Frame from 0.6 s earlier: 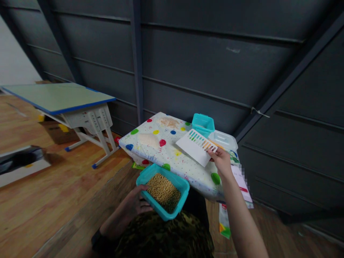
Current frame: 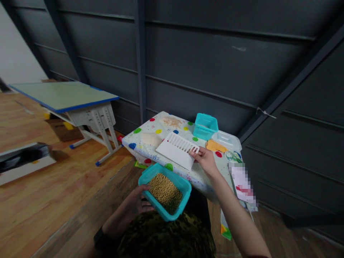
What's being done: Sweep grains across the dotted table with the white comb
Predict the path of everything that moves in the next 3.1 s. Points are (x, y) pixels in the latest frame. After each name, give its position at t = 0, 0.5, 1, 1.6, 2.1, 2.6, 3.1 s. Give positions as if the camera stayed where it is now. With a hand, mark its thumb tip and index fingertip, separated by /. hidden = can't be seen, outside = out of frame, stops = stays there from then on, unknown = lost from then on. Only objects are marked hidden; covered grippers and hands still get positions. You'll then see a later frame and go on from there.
white slotted plastic comb: (183, 146) (171, 145) (188, 130) (177, 140) (177, 138) (175, 141) (161, 129)

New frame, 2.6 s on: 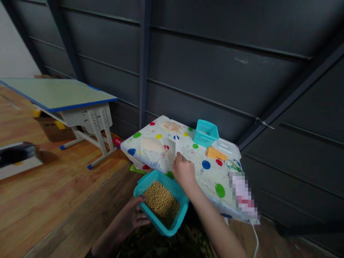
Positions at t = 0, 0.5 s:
white slotted plastic comb: (176, 148) (162, 134)
right hand: (179, 162)/(176, 157) (166, 142)/(164, 140)

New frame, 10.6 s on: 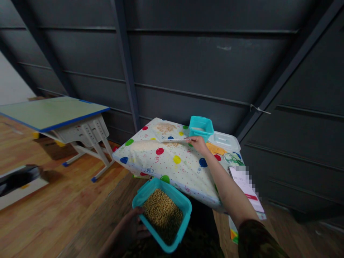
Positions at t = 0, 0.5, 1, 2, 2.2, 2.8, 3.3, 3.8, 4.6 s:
white slotted plastic comb: (177, 141) (179, 141) (182, 149) (179, 154) (178, 152) (179, 156) (180, 157) (205, 173) (181, 178)
teal tub of soybeans: hidden (164, 214) (165, 214) (165, 213) (165, 213) (164, 212) (164, 211) (170, 213) (167, 207)
right hand: (186, 141)/(184, 141) (188, 143)/(188, 143) (192, 151)/(189, 150) (190, 156)/(186, 154) (189, 155)/(186, 153) (190, 159)/(187, 158) (192, 163)/(188, 161) (222, 183)/(218, 178) (201, 193)/(190, 184)

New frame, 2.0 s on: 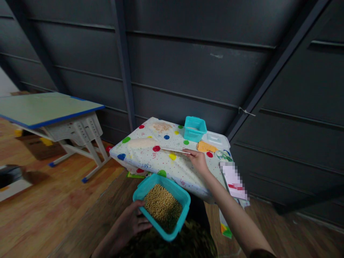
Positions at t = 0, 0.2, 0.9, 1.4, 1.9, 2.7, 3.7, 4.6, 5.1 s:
white slotted plastic comb: (175, 151) (174, 149) (175, 153) (176, 154) (198, 167) (177, 172) (177, 174) (174, 176) (187, 157)
teal tub of soybeans: (162, 206) (162, 205) (160, 204) (160, 204) (167, 206) (163, 200) (162, 199) (158, 197) (159, 198)
left hand: (147, 201)/(147, 202) (146, 201)/(146, 202) (145, 201)/(147, 200) (145, 202)/(147, 199) (152, 204)/(150, 205) (148, 202)/(147, 202) (146, 199)/(146, 199) (143, 199)/(141, 197) (145, 198)/(143, 196)
right hand: (185, 153)/(181, 151) (184, 152)/(181, 151) (185, 155)/(182, 154) (187, 159)/(183, 157) (214, 175)/(210, 171) (195, 184)/(186, 177) (192, 184)/(186, 181) (188, 189)/(181, 185) (200, 163)/(197, 162)

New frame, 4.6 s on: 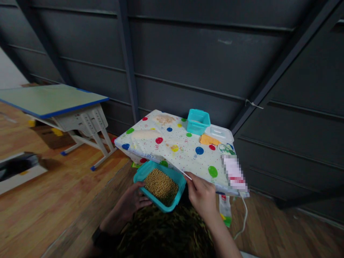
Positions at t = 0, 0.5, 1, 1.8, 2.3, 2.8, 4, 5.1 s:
white slotted plastic comb: (175, 166) (189, 149) (184, 151) (180, 150) (179, 151) (179, 151) (180, 159) (174, 141)
teal tub of soybeans: (160, 185) (161, 186) (162, 186) (162, 187) (162, 187) (164, 188) (166, 190) (161, 187)
left hand: (146, 185)/(144, 184) (148, 185)/(146, 184) (148, 184)/(148, 182) (149, 184)/(148, 183) (149, 185)/(148, 183) (149, 186)/(149, 187) (151, 186)/(152, 187) (146, 185)/(147, 186)
right hand: (189, 178)/(182, 174) (202, 154)/(199, 154) (199, 158)/(196, 157) (194, 155)/(191, 156) (191, 155)/(189, 157) (192, 157)/(188, 158) (192, 162)/(189, 162) (182, 143)/(183, 152)

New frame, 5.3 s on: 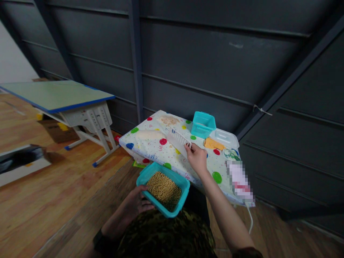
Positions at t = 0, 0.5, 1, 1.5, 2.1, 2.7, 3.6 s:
white slotted plastic comb: (178, 143) (174, 145) (176, 143) (181, 140) (177, 146) (172, 151) (170, 156)
right hand: (186, 145)/(186, 152) (183, 148)/(186, 157) (186, 145)/(190, 153) (189, 143)/(190, 149) (185, 149)/(188, 158) (181, 151)/(187, 161) (180, 158)/(183, 168)

